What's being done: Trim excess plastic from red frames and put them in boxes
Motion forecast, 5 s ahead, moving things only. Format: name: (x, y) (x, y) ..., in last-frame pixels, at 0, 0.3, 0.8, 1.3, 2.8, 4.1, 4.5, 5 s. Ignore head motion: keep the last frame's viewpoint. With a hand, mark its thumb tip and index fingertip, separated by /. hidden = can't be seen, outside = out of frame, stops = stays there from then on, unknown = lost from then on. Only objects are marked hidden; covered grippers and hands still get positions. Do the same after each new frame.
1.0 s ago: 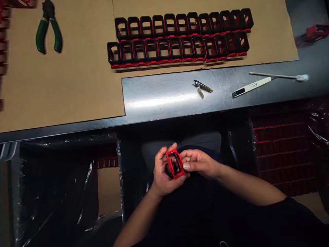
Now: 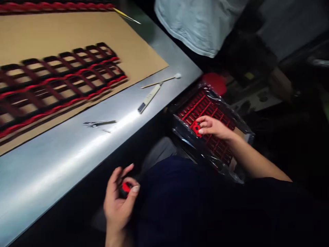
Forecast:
red and black plastic frame: (197, 128) (238, 141) hidden hidden hidden hidden hidden hidden
red and black plastic frame: (125, 188) (122, 178) (121, 179) (124, 177) (128, 212) (130, 211) (131, 212) (136, 213)
left hand: (137, 182)/(120, 167) (132, 174)/(121, 159) (132, 173)/(122, 161) (134, 173)/(125, 161) (102, 213)/(126, 190) (144, 214)/(112, 206) (143, 210)/(104, 213) (148, 212)/(105, 217)
right hand: (198, 133)/(197, 126) (234, 140)/(236, 139) unknown

